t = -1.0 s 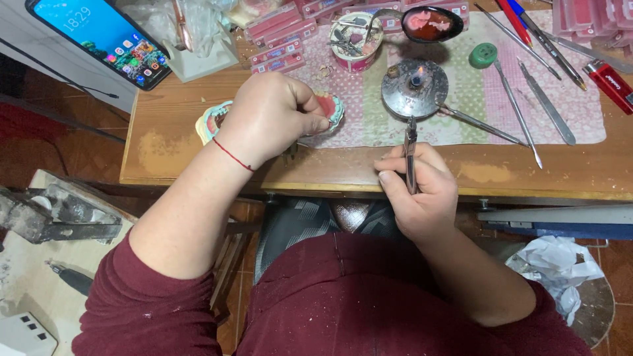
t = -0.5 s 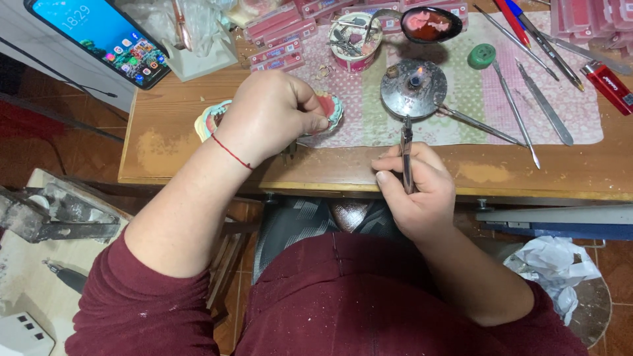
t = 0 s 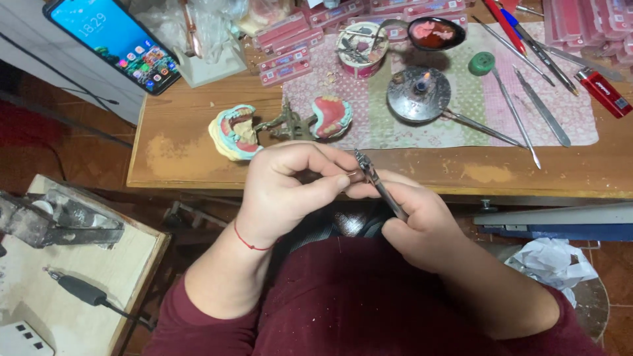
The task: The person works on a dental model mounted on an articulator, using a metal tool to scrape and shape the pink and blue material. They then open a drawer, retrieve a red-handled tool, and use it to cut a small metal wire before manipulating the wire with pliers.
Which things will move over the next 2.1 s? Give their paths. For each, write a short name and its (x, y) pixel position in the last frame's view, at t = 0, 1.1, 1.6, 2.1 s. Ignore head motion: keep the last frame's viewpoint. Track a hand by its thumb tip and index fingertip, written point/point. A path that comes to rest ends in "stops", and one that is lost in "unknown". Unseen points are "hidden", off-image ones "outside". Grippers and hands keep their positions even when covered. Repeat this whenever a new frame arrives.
metal pliers: (380, 185) (367, 189) stops
small metal wire: (353, 174) (340, 176) (342, 175) hidden
left hand: (343, 181)/(341, 180) (330, 182)/(324, 183) (330, 184)/(327, 183) (334, 181)/(343, 172)
right hand: (393, 223)/(352, 193) (389, 216)/(359, 202) (391, 216)/(362, 204) (387, 211)/(362, 204)

